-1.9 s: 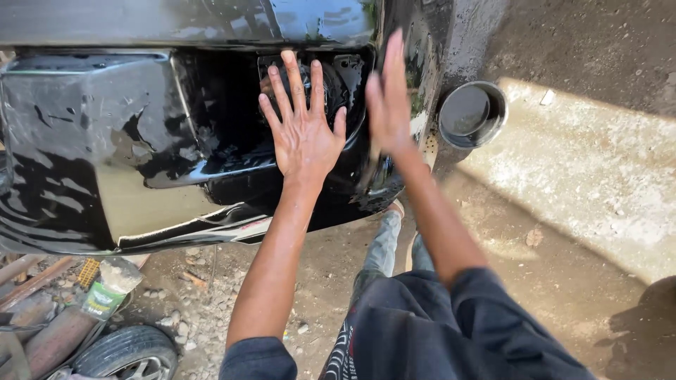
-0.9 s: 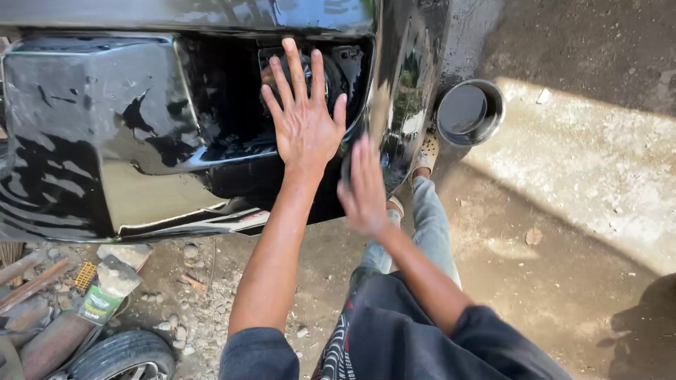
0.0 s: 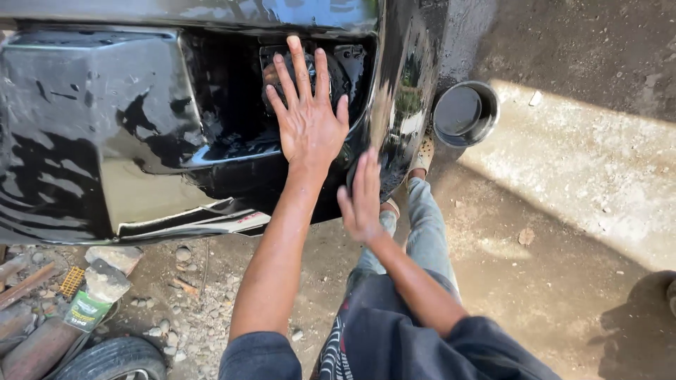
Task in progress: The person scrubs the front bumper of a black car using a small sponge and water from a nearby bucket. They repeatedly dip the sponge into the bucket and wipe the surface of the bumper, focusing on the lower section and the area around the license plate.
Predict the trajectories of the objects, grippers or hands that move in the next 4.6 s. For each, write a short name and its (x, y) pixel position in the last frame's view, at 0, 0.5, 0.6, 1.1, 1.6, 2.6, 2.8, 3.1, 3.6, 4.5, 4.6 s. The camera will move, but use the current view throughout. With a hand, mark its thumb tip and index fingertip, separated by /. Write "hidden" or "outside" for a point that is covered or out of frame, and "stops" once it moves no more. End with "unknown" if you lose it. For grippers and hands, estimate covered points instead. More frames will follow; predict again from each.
small dark sponge pad: (354, 177) (357, 181) hidden hidden hidden hidden (369, 143) (376, 162) (387, 152) (400, 140) hidden
right hand: (347, 173)/(372, 140) (351, 174)/(374, 139) (364, 116)/(390, 80) (383, 106)/(402, 72) (393, 86)/(408, 54) (357, 132)/(377, 92) (357, 150)/(379, 115) (370, 161)/(391, 126) (387, 152)/(407, 121) (397, 142)/(420, 116) (410, 99)/(434, 73)

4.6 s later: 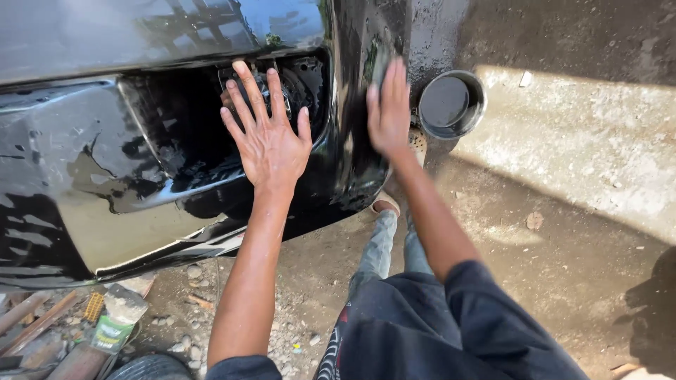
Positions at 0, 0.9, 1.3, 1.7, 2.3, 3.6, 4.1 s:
left hand: (304, 107)/(266, 64) (302, 109)/(266, 67) (302, 108)/(264, 67) (301, 106)/(263, 64) (302, 110)/(265, 67) (297, 108)/(261, 65) (296, 116)/(259, 75)
right hand: (371, 98)/(392, 68) (376, 82)/(392, 50) (372, 103)/(386, 72) (365, 129)/(384, 100) (372, 68)/(392, 37) (371, 88)/(388, 58) (364, 50)/(370, 34)

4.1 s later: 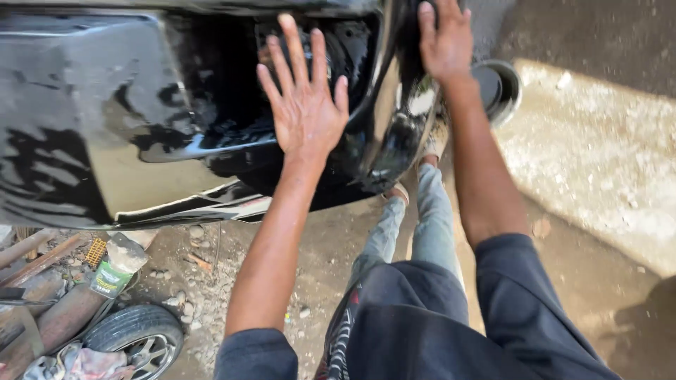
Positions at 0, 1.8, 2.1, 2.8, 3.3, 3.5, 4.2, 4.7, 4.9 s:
small dark sponge pad: hidden (488, 103) (503, 110) (300, 112) (324, 122) (333, 126) (361, 138) (360, 130) (404, 9)
right hand: (425, 12)/outside (506, 97)/(491, 82) (519, 97)/(511, 92) (309, 126)/(311, 67) (325, 127)/(350, 81) (374, 24)/outside (388, 144)/(364, 83) (376, 142)/(367, 73) (412, 56)/outside

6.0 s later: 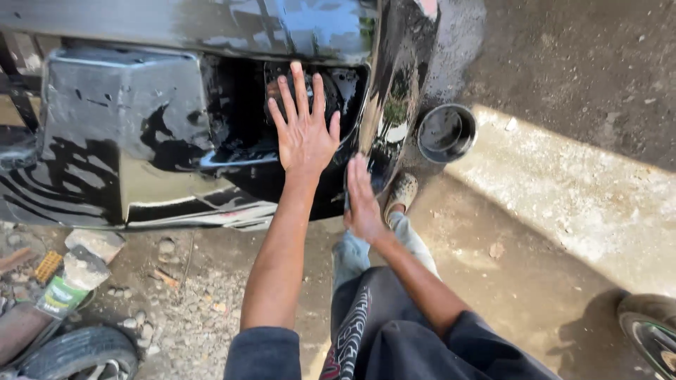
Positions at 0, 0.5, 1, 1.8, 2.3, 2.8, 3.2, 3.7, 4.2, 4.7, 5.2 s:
small dark sponge pad: (349, 188) hidden hidden (359, 160) (390, 105) (404, 87) (401, 101) (376, 140) (347, 184) (343, 186) (354, 161)
right hand: (361, 190)/(358, 144) (374, 154)/(372, 103) (384, 121)/(378, 70) (373, 163)/(365, 115) (396, 119)/(392, 73) (406, 101)/(406, 59) (411, 129)/(399, 89) (377, 150)/(379, 108) (355, 187)/(352, 138) (360, 181)/(350, 138) (345, 163)/(360, 127)

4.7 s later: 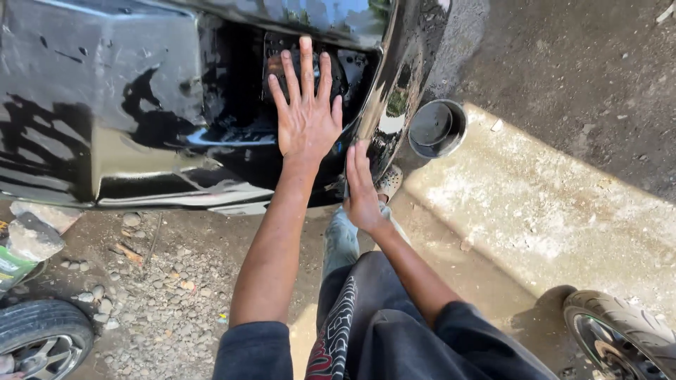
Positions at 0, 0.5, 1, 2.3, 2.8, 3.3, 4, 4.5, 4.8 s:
small dark sponge pad: (348, 182) (361, 156) hidden (471, 100) (431, 83) hidden hidden (402, 59) (397, 58)
right hand: (365, 177)/(361, 132) (351, 157)/(370, 121) (387, 113)/(403, 85) (476, 105)/(475, 101) (430, 106)/(428, 92) (399, 113)/(411, 87) (390, 113)/(403, 89) (392, 87)/(405, 61) (369, 130)/(376, 113)

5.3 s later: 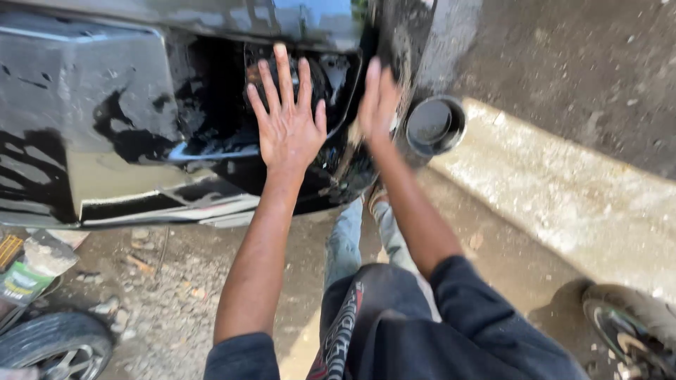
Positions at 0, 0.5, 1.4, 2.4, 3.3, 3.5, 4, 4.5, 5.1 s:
small dark sponge pad: (372, 53) (378, 34) (380, 46) (369, 115) (357, 125) (355, 127) (359, 77) (368, 54) (377, 34)
right hand: (370, 81)/(366, 91) (363, 66)/(370, 52) (374, 73)/(386, 44) (373, 123)/(389, 96) (372, 104)/(388, 81) (355, 128)/(359, 115) (355, 91)/(370, 61) (365, 81)/(373, 57) (377, 65)/(380, 53)

